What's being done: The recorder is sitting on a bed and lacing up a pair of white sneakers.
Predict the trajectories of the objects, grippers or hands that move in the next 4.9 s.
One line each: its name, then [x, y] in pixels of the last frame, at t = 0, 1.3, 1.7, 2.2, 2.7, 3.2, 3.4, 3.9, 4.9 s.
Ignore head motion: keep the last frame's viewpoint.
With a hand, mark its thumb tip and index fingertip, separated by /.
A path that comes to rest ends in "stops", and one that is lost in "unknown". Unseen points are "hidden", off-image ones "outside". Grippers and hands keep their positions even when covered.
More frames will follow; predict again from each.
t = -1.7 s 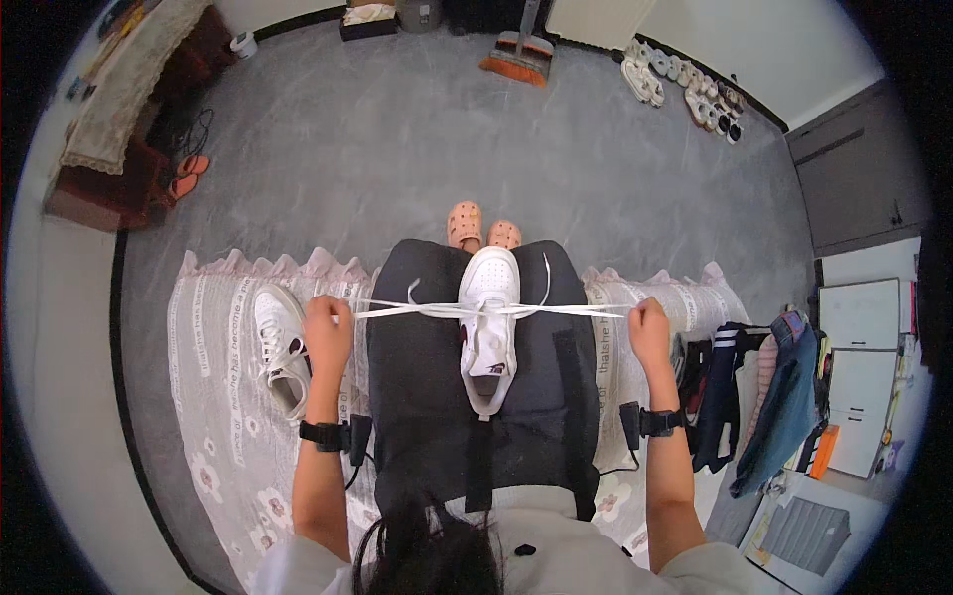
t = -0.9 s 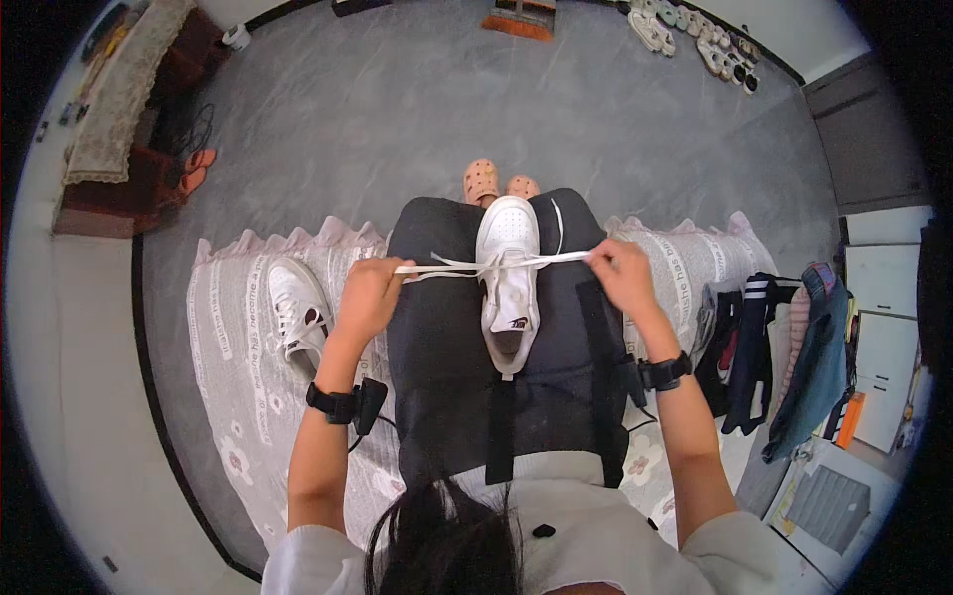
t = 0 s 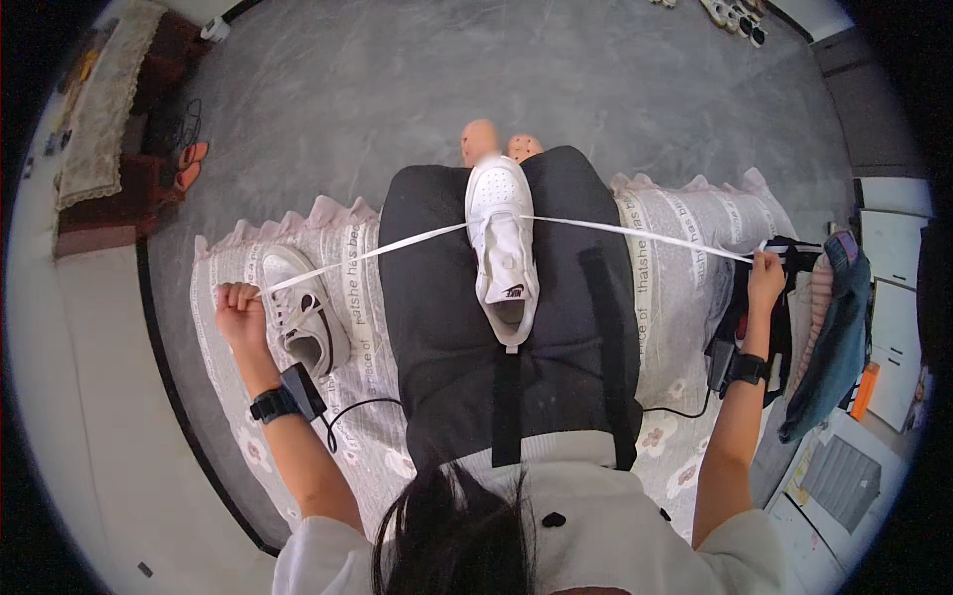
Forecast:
white sneaker: [503, 250] [512, 271] [512, 268] [511, 267] [509, 266] [507, 267] [510, 267] [503, 265] [512, 264]
white shoelace: [500, 219] [508, 230] [513, 235] [514, 234] [505, 231] [497, 229] [503, 229] [498, 228] [396, 252]
left hand: [216, 288]/[217, 299] [485, 243]/[488, 224] [492, 247]/[491, 239] [490, 237]/[487, 234] [474, 233]/[470, 230] [424, 236]/[424, 236] [485, 229]/[472, 216] [452, 213]/[445, 213] [217, 336]/[205, 343]
right hand: [761, 248]/[764, 255] [546, 230]/[544, 210] [555, 238]/[559, 232] [620, 245]/[618, 233] [530, 236]/[533, 229] [526, 223]/[530, 222] [528, 221]/[532, 226] [525, 241]/[522, 211] [536, 242]/[533, 215]

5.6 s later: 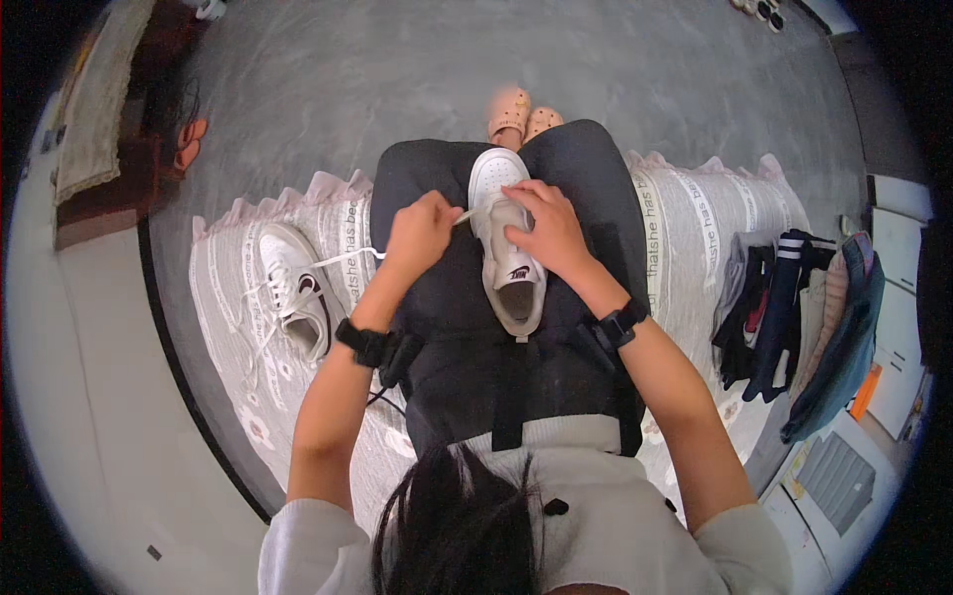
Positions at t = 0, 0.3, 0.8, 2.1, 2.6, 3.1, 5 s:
white shoelace: [372, 251] [418, 222] [392, 221] [391, 270] [388, 248] [401, 203] [408, 229]
left hand: [456, 206]/[441, 213] [441, 217]/[436, 211] [510, 196]/[506, 185] [515, 278]/[513, 268] [498, 216]/[503, 203] [516, 192]/[524, 188] [525, 278]/[520, 270]
right hand: [510, 231]/[508, 194] [523, 224]/[524, 191] [527, 244]/[530, 216] [542, 258]/[540, 234] [538, 258]/[545, 214] [532, 260]/[536, 220] [536, 252]/[540, 221]

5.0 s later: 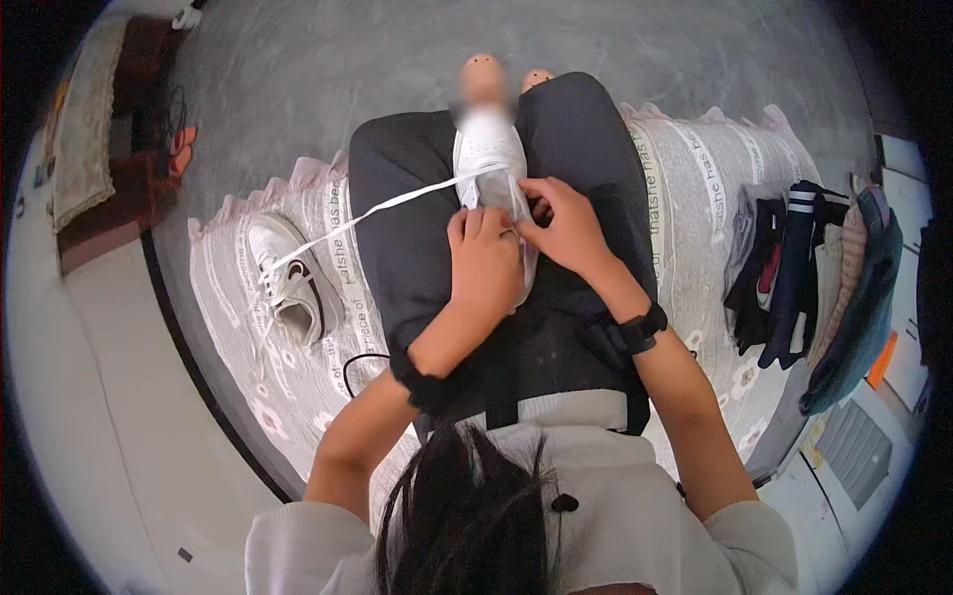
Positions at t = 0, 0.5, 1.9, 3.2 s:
white shoelace: [387, 204] [397, 210] [394, 208] [488, 167]
left hand: [515, 244]/[509, 236] [539, 308]/[536, 296] [500, 169]/[500, 156] [462, 153]/[474, 164]
right hand: [525, 216]/[526, 182] [521, 194]/[528, 177] [529, 323]/[543, 319] [511, 164]/[515, 157]

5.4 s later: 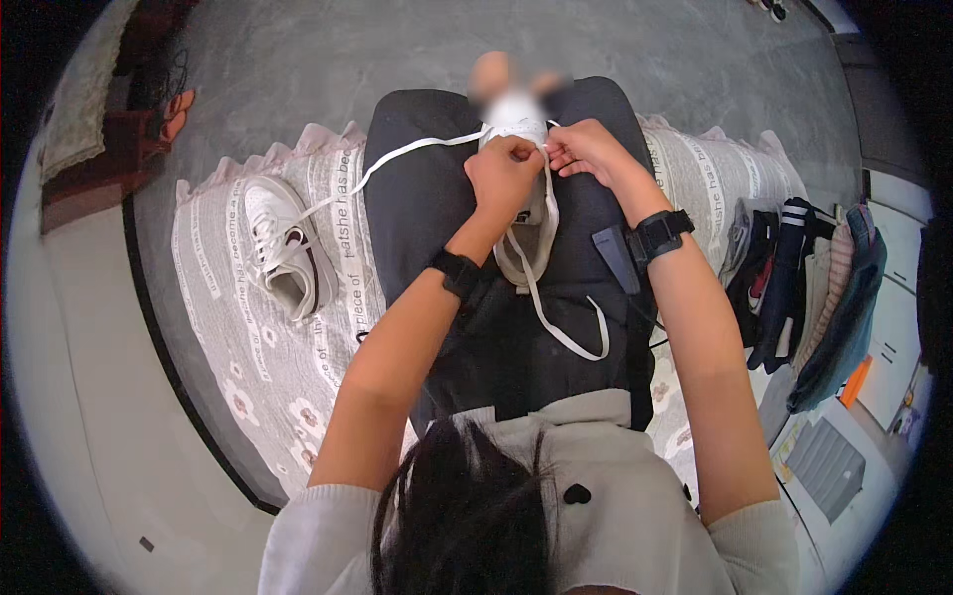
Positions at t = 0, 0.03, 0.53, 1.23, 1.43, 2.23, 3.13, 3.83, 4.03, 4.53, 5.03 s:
white shoelace: [488, 137] [489, 137] [489, 137] [491, 134] [490, 134] [494, 134] [525, 151] [452, 152] [431, 165] [377, 198] [447, 62]
left hand: [535, 155]/[527, 149] [535, 154]/[528, 149] [537, 169]/[538, 163] [533, 164]/[525, 162] [532, 163]/[522, 162] [532, 181]/[519, 181] [523, 170]/[509, 150] [308, 173]/[314, 163] [207, 225]/[208, 215] [144, 328]/[141, 323] [206, 323]/[206, 317]
right hand: [545, 140]/[547, 150] [545, 140]/[548, 151] [549, 146]/[559, 145] [540, 142]/[552, 151] [541, 142]/[546, 151] [545, 138]/[544, 142] [550, 163]/[540, 137] [537, 181]/[532, 154] [538, 183]/[535, 160] [497, 168]/[498, 142] [543, 18]/[543, 16]

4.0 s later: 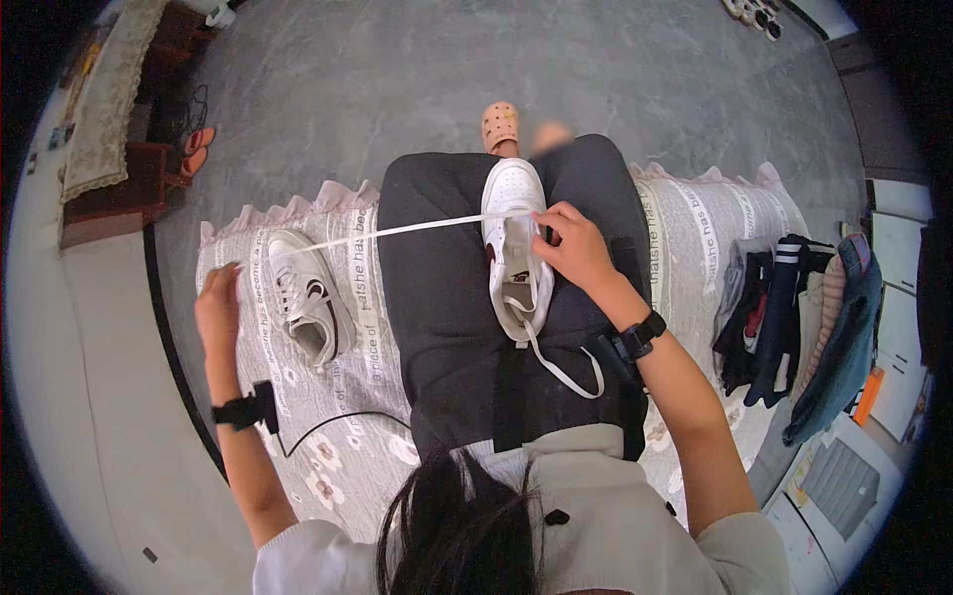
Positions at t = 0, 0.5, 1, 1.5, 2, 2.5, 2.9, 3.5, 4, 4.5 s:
white shoelace: [439, 223] [390, 256] [449, 132] [462, 214] [472, 194] [475, 187] [485, 186] [483, 211] [492, 206] [481, 191]
left hand: [233, 274]/[234, 265] [169, 359]/[166, 354] [230, 360]/[229, 354] [472, 238]/[475, 245] [492, 205]/[488, 206] [495, 203]/[481, 205] [504, 204]/[489, 209] [498, 237]/[493, 209] [496, 237]/[496, 209] [434, 146]/[445, 130]
right hand: [537, 242]/[534, 219] [498, 230]/[499, 206] [535, 84]/[536, 81] [544, 173]/[550, 159] [518, 230]/[515, 220] [515, 227]/[510, 218] [513, 226]/[510, 218] [502, 226]/[505, 215] [502, 215]/[505, 206] [505, 234]/[515, 227]

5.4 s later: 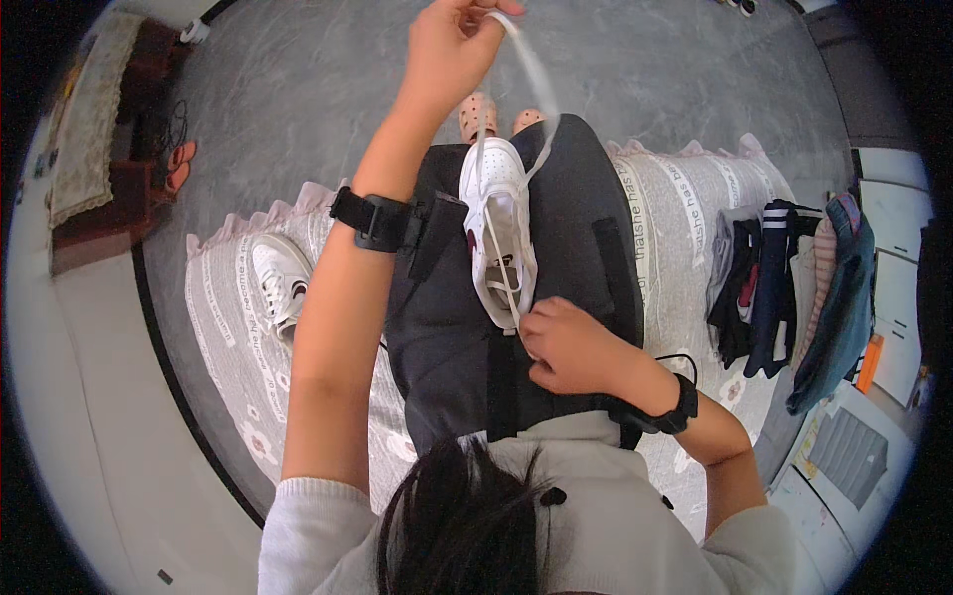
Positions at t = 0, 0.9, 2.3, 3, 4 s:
white shoelace: [482, 186] [494, 319] [514, 303] [519, 317] [515, 308]
left hand: [497, 22]/outside [497, 257]/[477, 243] [512, 274]/[480, 283] [508, 258]/[507, 260] [510, 264]/[496, 262]
right hand: [534, 371]/[537, 353] [521, 489]/[521, 475] [512, 219]/[520, 219] [521, 246]/[521, 234] [517, 255]/[522, 243]

